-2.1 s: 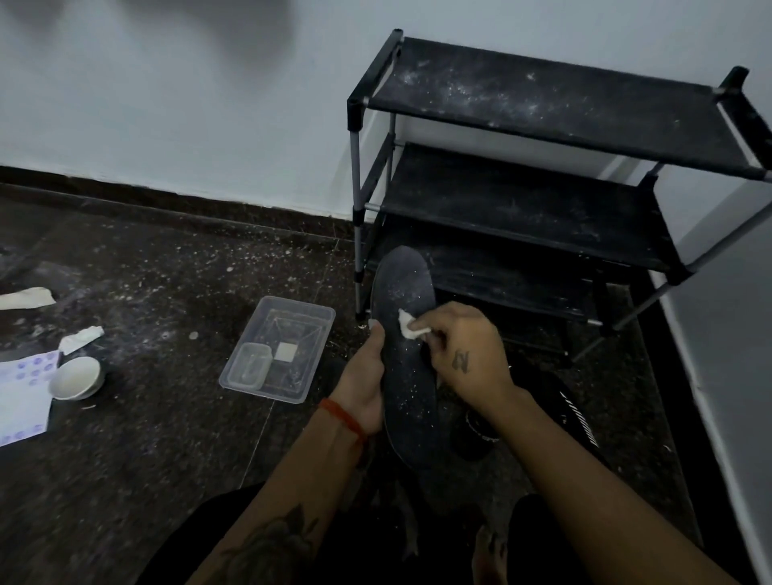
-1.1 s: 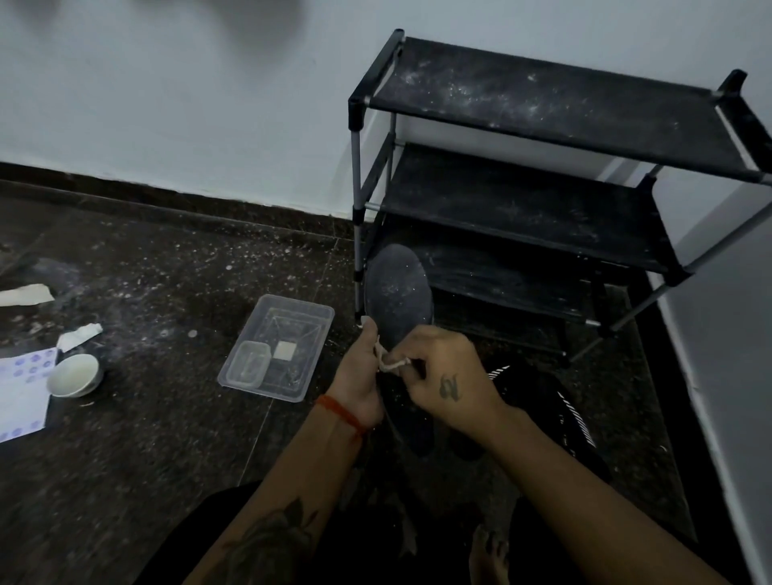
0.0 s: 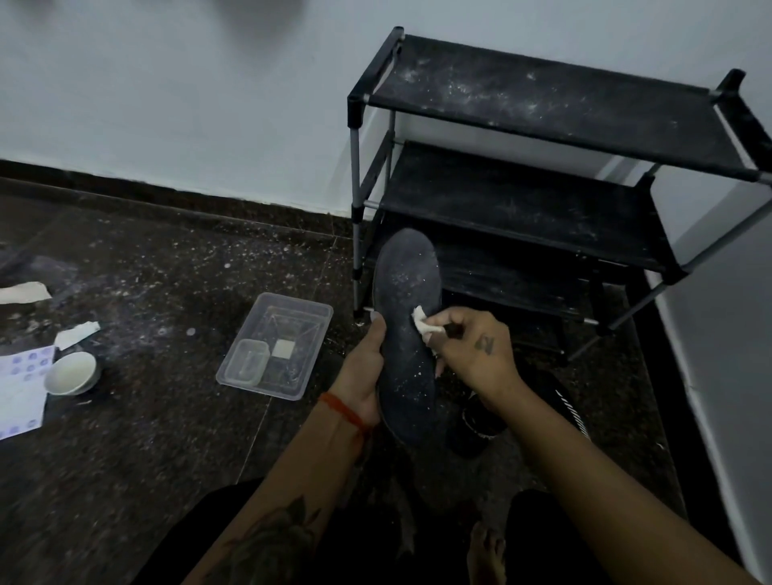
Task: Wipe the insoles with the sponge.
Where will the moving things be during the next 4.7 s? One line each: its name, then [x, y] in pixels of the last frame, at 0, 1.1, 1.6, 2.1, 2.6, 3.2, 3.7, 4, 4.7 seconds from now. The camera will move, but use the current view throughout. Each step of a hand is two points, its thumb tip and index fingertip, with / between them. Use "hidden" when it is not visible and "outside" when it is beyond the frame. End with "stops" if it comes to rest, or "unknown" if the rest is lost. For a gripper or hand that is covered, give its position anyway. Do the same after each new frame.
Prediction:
dark grey insole: [407, 335] [403, 325] [407, 315] [405, 316] [412, 319] [410, 313] [410, 315] [410, 319] [414, 311]
small white sponge scrap: [423, 323] [387, 376] [392, 336] [417, 327] [445, 302] [438, 307] [424, 324] [391, 368] [403, 386]
right hand: [426, 331]/[418, 323] [394, 380]/[382, 380] [398, 345]/[391, 332] [423, 330]/[412, 316] [450, 308]/[441, 293] [444, 314]/[433, 299] [429, 333]/[421, 322] [395, 379]/[380, 363] [416, 384]/[394, 386]

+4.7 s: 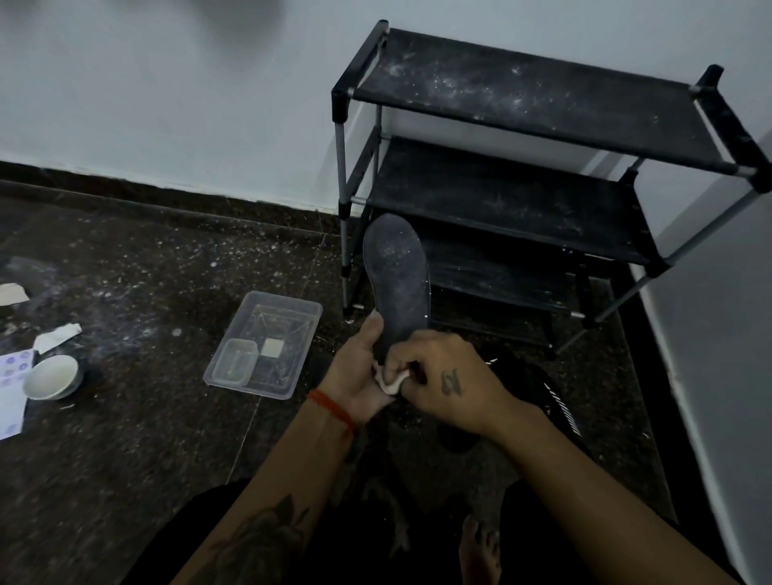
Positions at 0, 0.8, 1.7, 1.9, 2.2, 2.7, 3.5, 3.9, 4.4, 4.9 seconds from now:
dark grey insole: [402, 306] [402, 306] [404, 312] [403, 311] [406, 313] [401, 312] [401, 305] [403, 311] [397, 324] [396, 317]
small white sponge scrap: [391, 382] [432, 327] [431, 355] [411, 338] [423, 328] [442, 313] [386, 332] [449, 283] [416, 323] [402, 334]
left hand: [379, 314]/[412, 319] [390, 307]/[416, 309] [388, 313]/[406, 300] [387, 313]/[410, 301] [389, 315]/[407, 302] [393, 311]/[403, 295] [370, 311]/[420, 322] [378, 305]/[414, 309] [365, 298]/[429, 311] [370, 302]/[420, 317]
right hand: [404, 380]/[382, 383] [447, 324]/[434, 325] [440, 344]/[437, 346] [440, 338]/[413, 341] [436, 351]/[436, 344] [459, 314]/[444, 312] [406, 335]/[380, 328] [450, 287]/[442, 286] [422, 330]/[412, 324] [415, 337]/[401, 333]

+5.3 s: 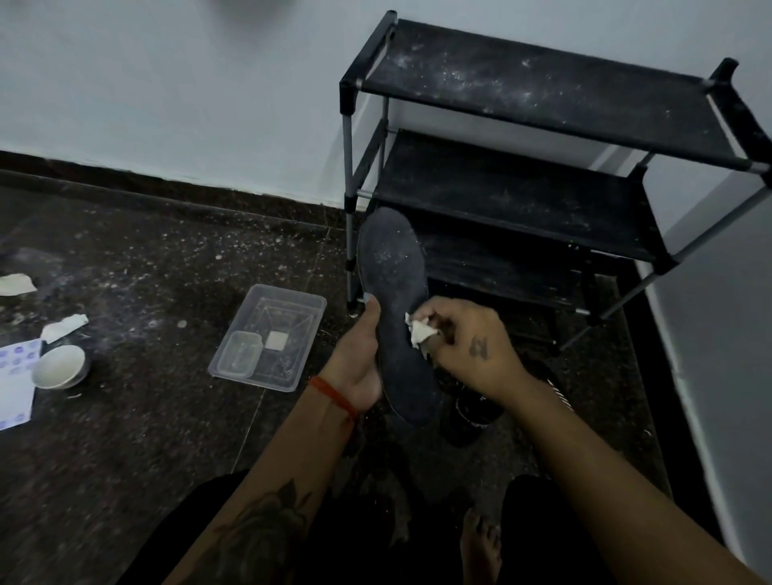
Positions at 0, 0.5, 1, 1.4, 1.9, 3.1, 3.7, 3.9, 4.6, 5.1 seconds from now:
dark grey insole: [399, 316] [399, 317] [407, 326] [412, 327] [413, 325] [414, 353] [410, 361] [404, 367] [410, 371] [409, 371]
small white sponge scrap: [420, 330] [410, 319] [386, 310] [439, 277] [449, 278] [419, 287] [443, 291] [438, 296] [419, 286] [422, 284]
left hand: [376, 294]/[425, 308] [373, 296]/[428, 310] [376, 298]/[425, 309] [387, 300]/[434, 315] [387, 299]/[436, 316] [394, 301]/[431, 308] [388, 295]/[440, 317] [370, 290]/[443, 312] [387, 299]/[439, 318] [386, 299]/[437, 315]
right hand: [429, 337]/[410, 320] [426, 323]/[402, 311] [398, 321]/[383, 313] [453, 281]/[444, 261] [451, 274]/[449, 266] [435, 290]/[417, 273] [442, 291]/[436, 273] [443, 294]/[432, 279] [436, 294]/[416, 280] [441, 294]/[422, 277]

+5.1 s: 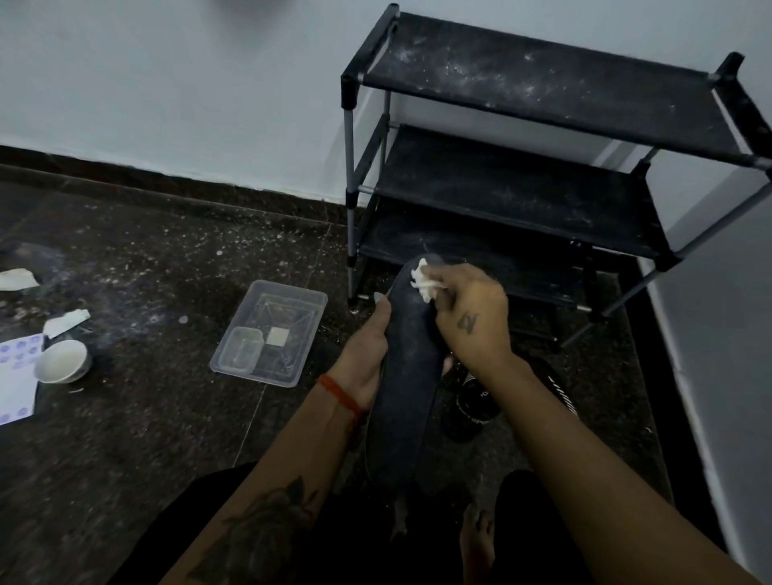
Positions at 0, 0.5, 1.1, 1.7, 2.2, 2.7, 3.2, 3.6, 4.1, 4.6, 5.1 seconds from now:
dark grey insole: [410, 367] [408, 368] [402, 360] [405, 364] [403, 368] [397, 377] [398, 385] [399, 383] [397, 390] [400, 390] [397, 381]
small white sponge scrap: [423, 280] [434, 279] [438, 280] [408, 293] [421, 290] [403, 325] [393, 311] [391, 295] [406, 285] [416, 283] [411, 305]
left hand: [387, 294]/[438, 310] [388, 290]/[426, 303] [370, 289]/[432, 312] [388, 294]/[430, 309] [388, 301]/[417, 310] [376, 292]/[406, 283] [382, 296]/[422, 316] [377, 293]/[420, 314] [383, 292]/[425, 313] [390, 295]/[428, 314] [380, 291]/[422, 308]
right hand: [442, 290]/[423, 272] [452, 286]/[433, 272] [441, 287]/[436, 271] [412, 292]/[409, 271] [436, 297]/[417, 279] [429, 318]/[401, 315] [416, 315]/[396, 314] [411, 305]/[388, 297] [426, 293]/[406, 278] [430, 286]/[413, 275] [433, 302]/[409, 300]

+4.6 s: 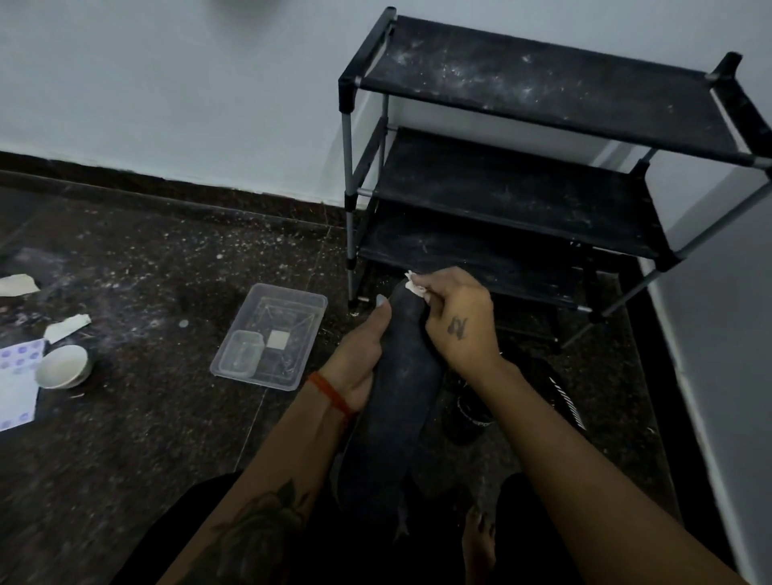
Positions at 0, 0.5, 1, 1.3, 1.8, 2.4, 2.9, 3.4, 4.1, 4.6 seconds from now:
dark grey insole: [399, 393] [397, 385] [417, 394] [401, 400] [404, 396] [399, 398] [395, 392] [398, 387] [395, 398] [406, 400]
small white sponge scrap: [415, 286] [410, 309] [422, 277] [409, 283] [424, 287] [428, 286] [373, 330] [375, 332] [388, 336] [386, 301]
left hand: [389, 298]/[427, 318] [379, 295]/[422, 311] [405, 304]/[423, 292] [397, 297]/[423, 290] [397, 298]/[408, 276] [398, 300]/[410, 281] [363, 290]/[410, 312] [361, 287]/[409, 306] [369, 292]/[414, 299] [377, 293]/[417, 307]
right hand: [429, 289]/[412, 278] [432, 305]/[408, 303] [439, 279]/[422, 269] [425, 291]/[410, 276] [434, 295]/[419, 288] [439, 290]/[424, 283] [398, 330]/[371, 335] [395, 327]/[375, 328] [409, 325]/[384, 334] [408, 302]/[384, 296]

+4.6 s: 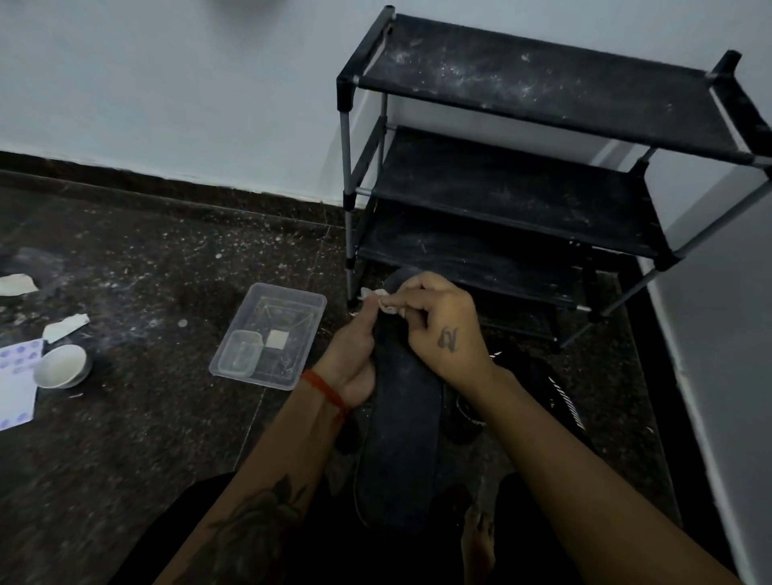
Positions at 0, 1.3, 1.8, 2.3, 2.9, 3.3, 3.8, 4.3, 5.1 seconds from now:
dark grey insole: [404, 399] [399, 369] [387, 347] [388, 348] [381, 345] [386, 344] [379, 339] [399, 323] [386, 306]
small white sponge scrap: [384, 300] [409, 285] [400, 303] [398, 313] [384, 320] [402, 324] [390, 336] [416, 296] [367, 338]
left hand: [375, 293]/[415, 306] [377, 287]/[441, 312] [363, 285]/[425, 310] [363, 290]/[416, 308] [357, 289]/[409, 303] [359, 285]/[418, 305] [356, 286]/[410, 303] [387, 290]/[432, 307] [364, 288]/[408, 306]
right hand: [406, 302]/[382, 295] [426, 292]/[411, 282] [423, 304]/[399, 291] [420, 312]/[396, 301] [401, 317]/[381, 311] [419, 318]/[402, 313] [396, 328]/[387, 324] [428, 291]/[423, 289] [379, 337]/[366, 332]

